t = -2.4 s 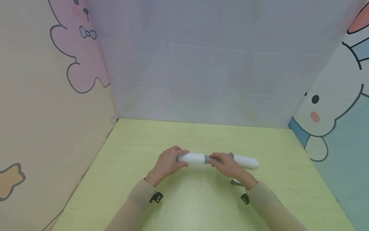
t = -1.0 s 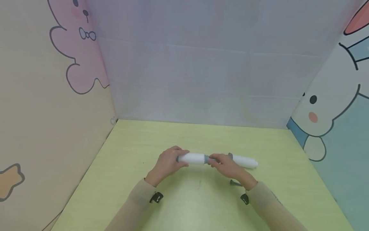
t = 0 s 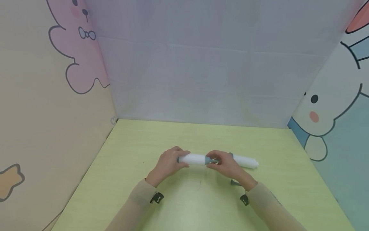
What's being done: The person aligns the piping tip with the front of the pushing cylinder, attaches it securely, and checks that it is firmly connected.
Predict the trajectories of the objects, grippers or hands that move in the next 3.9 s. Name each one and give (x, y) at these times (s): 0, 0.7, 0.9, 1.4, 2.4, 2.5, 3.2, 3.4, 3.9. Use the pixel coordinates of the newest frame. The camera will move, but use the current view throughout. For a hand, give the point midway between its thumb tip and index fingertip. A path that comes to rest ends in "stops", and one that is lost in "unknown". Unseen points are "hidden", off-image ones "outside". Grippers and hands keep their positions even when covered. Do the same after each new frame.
teal piping tip: (213, 160) (212, 161) (211, 160) (208, 158) (204, 163) stops
teal coupler ring: (208, 160) (207, 160) (206, 160) (203, 157) (200, 162) stops

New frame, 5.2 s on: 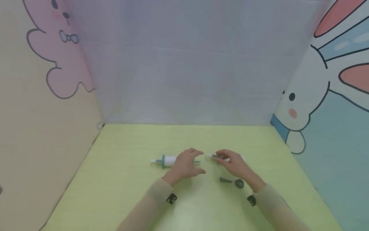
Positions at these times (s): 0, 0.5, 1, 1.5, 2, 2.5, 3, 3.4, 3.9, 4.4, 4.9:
gray piping tip: (225, 180) (225, 180) (226, 180) (226, 180) (224, 180) (219, 175) (222, 171) stops
gray coupler ring: (239, 184) (239, 184) (240, 183) (240, 182) (239, 182) (238, 180) (234, 172) (231, 170) (228, 170) (226, 170) (224, 169)
left hand: (203, 163) (218, 173) (222, 179) (222, 181) (221, 181) (216, 176) (219, 173) (220, 172) stops
right hand: (214, 157) (226, 167) (236, 181) (236, 184) (236, 183) (236, 180) (232, 173) (228, 171) (225, 171) (223, 171) (221, 170)

